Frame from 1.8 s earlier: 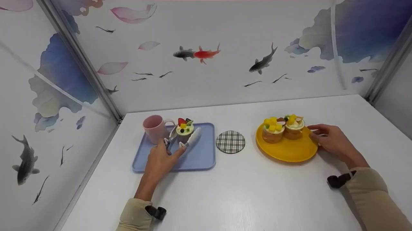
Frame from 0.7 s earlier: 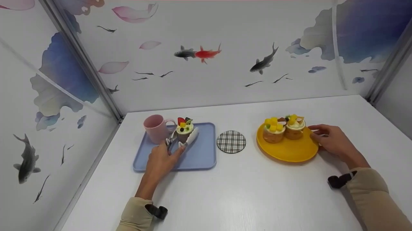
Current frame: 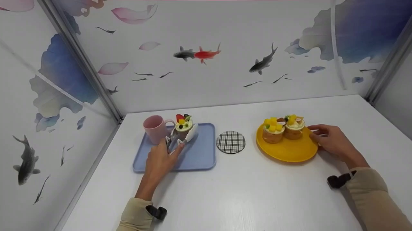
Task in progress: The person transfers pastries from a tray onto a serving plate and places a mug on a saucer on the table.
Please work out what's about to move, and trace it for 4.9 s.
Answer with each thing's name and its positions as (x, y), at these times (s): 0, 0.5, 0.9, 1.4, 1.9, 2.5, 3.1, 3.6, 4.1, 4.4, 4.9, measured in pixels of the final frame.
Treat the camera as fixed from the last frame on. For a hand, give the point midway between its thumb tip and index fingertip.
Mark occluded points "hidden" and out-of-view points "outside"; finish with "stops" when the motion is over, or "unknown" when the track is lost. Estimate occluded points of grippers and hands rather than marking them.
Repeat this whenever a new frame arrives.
strawberry-topped pastry: (184, 127) (188, 127) (193, 126) (203, 126) (211, 127) (220, 128) (226, 128) (232, 129) (241, 129) (247, 130) (260, 132)
metal tongs with white tips: (174, 144) (177, 144) (181, 144) (189, 146) (197, 147) (203, 148) (209, 148) (213, 149) (221, 149) (227, 149) (238, 150)
left hand: (180, 147) (183, 147) (187, 148) (196, 146) (203, 147) (210, 147) (216, 146) (221, 148) (229, 147) (234, 147) (245, 149)

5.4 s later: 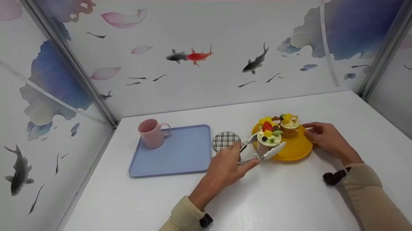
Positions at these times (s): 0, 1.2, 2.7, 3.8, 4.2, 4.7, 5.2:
strawberry-topped pastry: (269, 139) (288, 143) (290, 139) stops
metal tongs with white tips: (247, 155) (267, 157) (262, 159) (232, 142) (212, 148) (196, 158) (184, 165)
left hand: (253, 154) (274, 161) (268, 161) (240, 143) (217, 143) (203, 153) (192, 160)

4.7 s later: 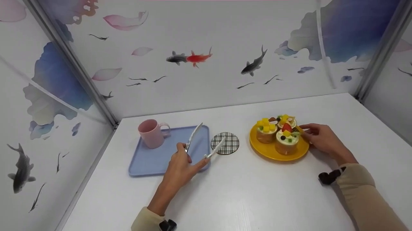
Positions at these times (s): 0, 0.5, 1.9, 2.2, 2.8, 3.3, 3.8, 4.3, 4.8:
metal tongs with white tips: (194, 158) (183, 165) (181, 179) stops
left hand: (202, 153) (191, 160) (183, 173) (184, 175) (178, 147) (167, 131) (156, 128) (152, 130) (151, 131)
right hand: (303, 131) (302, 131) (302, 131) (302, 131) (307, 120) (303, 112) (284, 111) (260, 125) (248, 138)

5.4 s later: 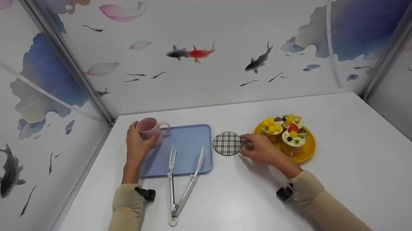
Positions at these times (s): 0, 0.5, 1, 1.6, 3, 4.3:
left hand: (152, 129) (151, 128) (152, 128) (148, 128) (172, 139) (151, 143)

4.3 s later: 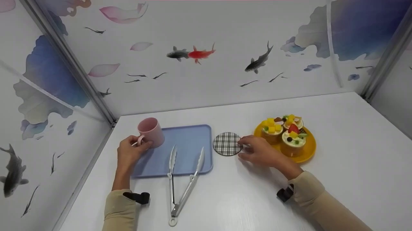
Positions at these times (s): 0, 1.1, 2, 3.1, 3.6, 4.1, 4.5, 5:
pink mug: (151, 132) (153, 133) (154, 131) (181, 124) (194, 124) (208, 126) (218, 127) (227, 128)
left hand: (151, 143) (154, 139) (153, 141) (177, 133) (189, 133) (203, 135) (213, 135) (223, 137)

